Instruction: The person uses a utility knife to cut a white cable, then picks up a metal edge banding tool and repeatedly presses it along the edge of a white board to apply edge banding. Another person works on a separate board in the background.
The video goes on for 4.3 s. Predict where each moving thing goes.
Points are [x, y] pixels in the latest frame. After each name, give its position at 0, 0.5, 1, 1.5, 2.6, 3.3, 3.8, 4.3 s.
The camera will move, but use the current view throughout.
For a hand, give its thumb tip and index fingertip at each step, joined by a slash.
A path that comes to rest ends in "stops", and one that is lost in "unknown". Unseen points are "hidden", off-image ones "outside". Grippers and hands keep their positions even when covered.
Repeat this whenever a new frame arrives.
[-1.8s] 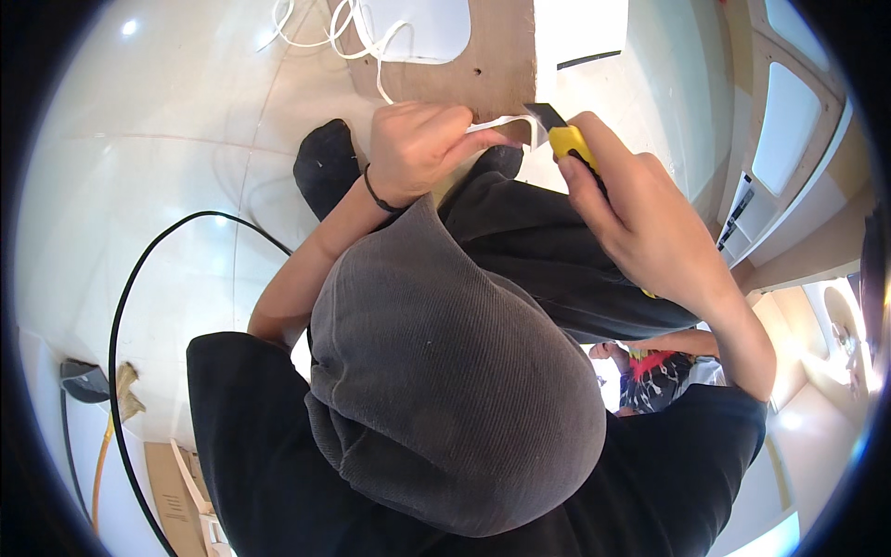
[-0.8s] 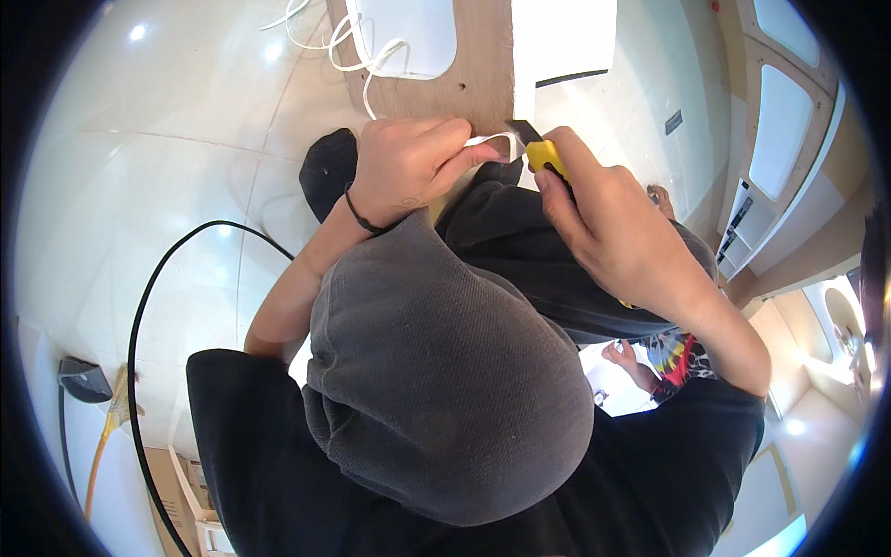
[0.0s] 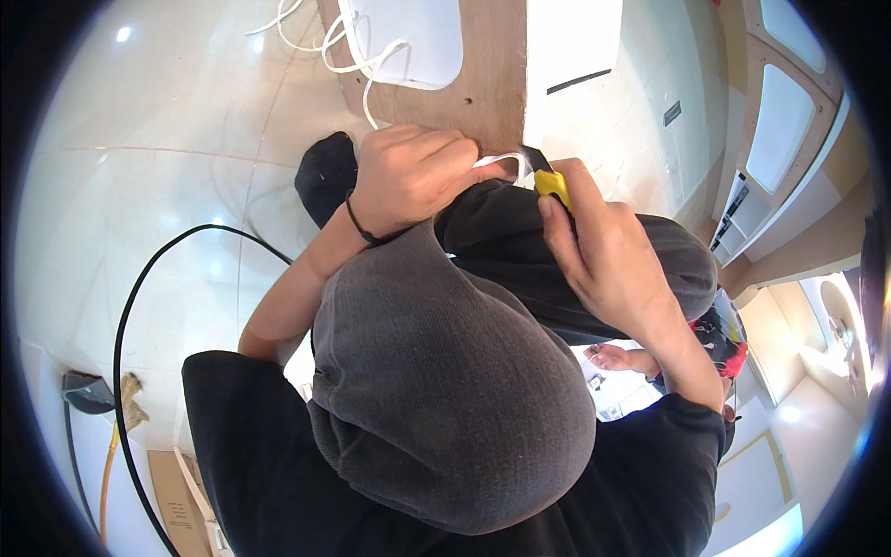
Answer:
yellow utility knife: [553, 189] [563, 184] [588, 185] [569, 177] [587, 170] [583, 154] [634, 165] [751, 188]
thin white edging strip: [368, 86] [375, 84] [384, 81] [415, 85] [435, 83] [441, 74] [405, 56] hidden
left hand: [499, 176]/[449, 172] [500, 172]/[456, 171] [505, 156]/[473, 135] [499, 153]/[487, 168] [501, 145]/[484, 162] [505, 149]/[479, 157] [424, 116]/[425, 139] unknown
right hand: [542, 207]/[548, 180] [550, 200]/[557, 185] [571, 200]/[585, 181] [557, 196]/[562, 177] [581, 190]/[588, 179] [578, 173]/[581, 156] [626, 184]/[624, 169] [738, 230]/[744, 168]

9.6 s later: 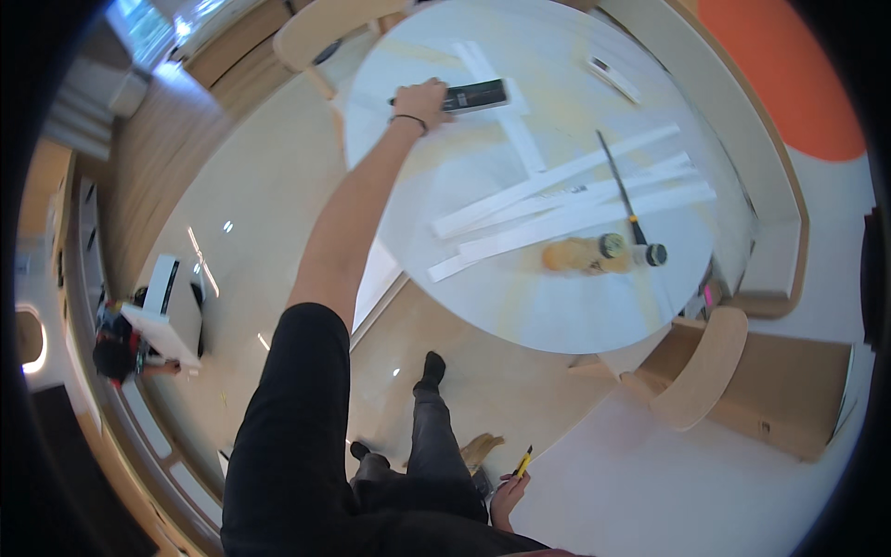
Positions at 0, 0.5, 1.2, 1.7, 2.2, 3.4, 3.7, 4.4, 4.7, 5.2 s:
yellow utility knife: [523, 465] [708, 269] [698, 257] [462, 389] [306, 438] [266, 430] stops
metal hand plane (edge tool): [459, 97] [285, 388] [314, 508] [347, 538] [289, 541] [246, 504] [247, 516] [276, 542] [281, 533] [285, 518]
file with black and yellow handle: [622, 192] [622, 192] [683, 242] [391, 424] [270, 466] [244, 448] stops
white drawer with wood-framed front: [250, 492] [250, 492] [250, 492] [250, 492] [250, 492] [250, 492] [251, 489] [257, 487] [256, 484] [257, 474]
left hand: [449, 124]/[438, 97] [312, 404]/[290, 388] [330, 510]/[323, 517] [349, 533]/[359, 539] [287, 537]/[299, 538] [248, 496]/[251, 495] [250, 510]/[251, 509] [271, 540]/[276, 538] [277, 531]/[283, 530] [283, 515]/[290, 515]
right hand: [515, 473]/[519, 466] [671, 269]/[689, 275] [671, 253]/[682, 257] [475, 436]/[480, 424] [309, 453]/[306, 446] [259, 430]/[254, 423] [245, 493]/[237, 491] [256, 500]/[250, 496] [249, 488]/[245, 484] [235, 473]/[227, 450]

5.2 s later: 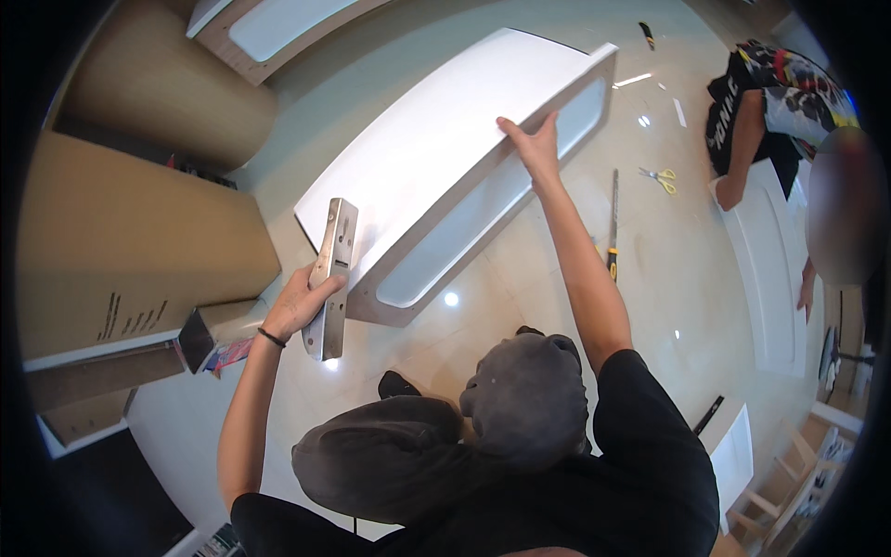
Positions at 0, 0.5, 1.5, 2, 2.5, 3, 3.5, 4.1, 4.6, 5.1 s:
metal hand plane (edge tool): [331, 278] [420, 308] [553, 160] [528, 211] [521, 221] [524, 182] [521, 138] [525, 142] [521, 125] [525, 130]
white drawer with wood-framed front: [452, 167] [434, 177] [446, 152] [431, 186] [426, 214] [426, 220] [427, 219] [428, 219] [425, 218] [426, 208]
left hand: [346, 280]/[337, 278] [429, 313]/[432, 309] [551, 100]/[568, 125] [486, 63]/[481, 70] [475, 86]/[491, 78] [459, 88]/[495, 77] [459, 88]/[496, 80] [458, 89]/[497, 82] [454, 88]/[495, 81] [444, 90]/[494, 83]
right hand: [500, 119]/[554, 115] [475, 99]/[505, 70] [605, 221]/[559, 191] [529, 227]/[548, 190] [518, 235]/[525, 205] [521, 189]/[531, 164] [527, 140]/[524, 138] [534, 140]/[526, 136] [530, 117]/[521, 120] [535, 128]/[527, 134]

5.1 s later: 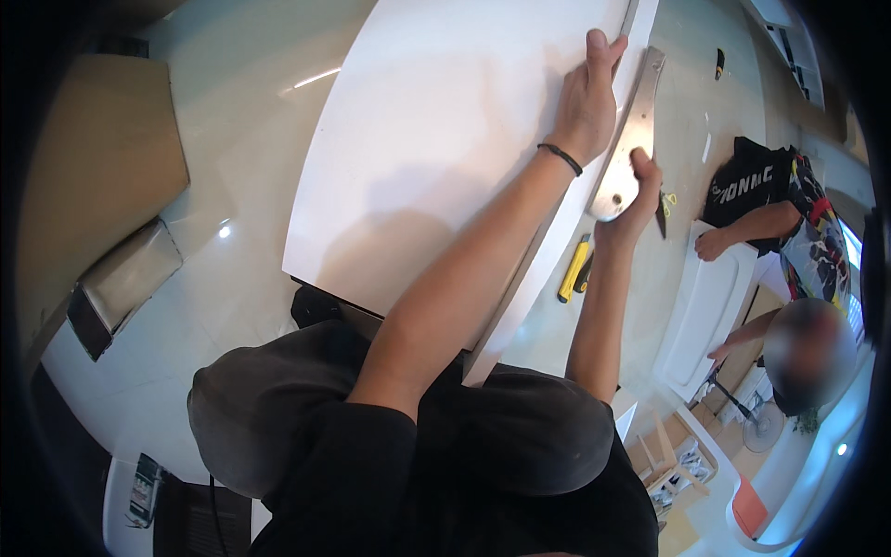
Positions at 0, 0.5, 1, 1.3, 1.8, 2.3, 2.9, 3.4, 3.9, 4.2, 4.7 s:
metal hand plane (edge tool): [629, 138] [622, 147] [629, 141] [642, 112] [635, 113] [714, 168] [706, 18] [642, 36] [629, 35] [634, 29] [633, 38]
white drawer with wood-framed front: [452, 167] [444, 175] [448, 165] [441, 180] [442, 174] [480, 115] stops
left hand: [591, 33]/[616, 46] [592, 32]/[620, 47] [596, 34]/[622, 48] [598, 39]/[621, 49] [633, 31]/[626, 28] [685, 170]/[747, 171] [796, 293]/[817, 103] [690, 496]/[801, 316] unknown
right hand: [646, 149]/[627, 141] [643, 158]/[621, 143] [646, 144]/[630, 130] [660, 114]/[642, 101] [654, 117]/[641, 104] [740, 170]/[712, 135] [688, 61]/[670, 60] [644, 13]/[624, 36] [634, 4]/[639, 34] [637, 2]/[638, 31] [630, 6]/[637, 38]

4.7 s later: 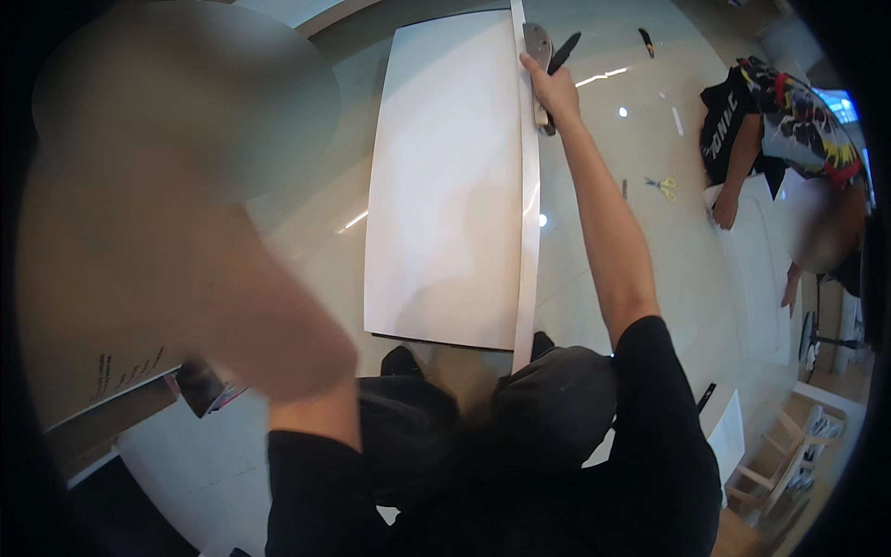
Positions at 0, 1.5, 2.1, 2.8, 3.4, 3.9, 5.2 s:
metal hand plane (edge tool): [542, 77] [565, 122] [567, 150] [573, 158] [572, 216] [569, 136] [569, 209]
white drawer with wood-framed front: [452, 181] [447, 230] [447, 240] [448, 252] [446, 253] [446, 243] [450, 257]
right hand: [519, 58]/[549, 74] [544, 103]/[544, 113] [548, 124]/[559, 130] [556, 141]/[551, 146] [554, 195]/[571, 187] [554, 110]/[547, 117] [546, 192]/[567, 179]

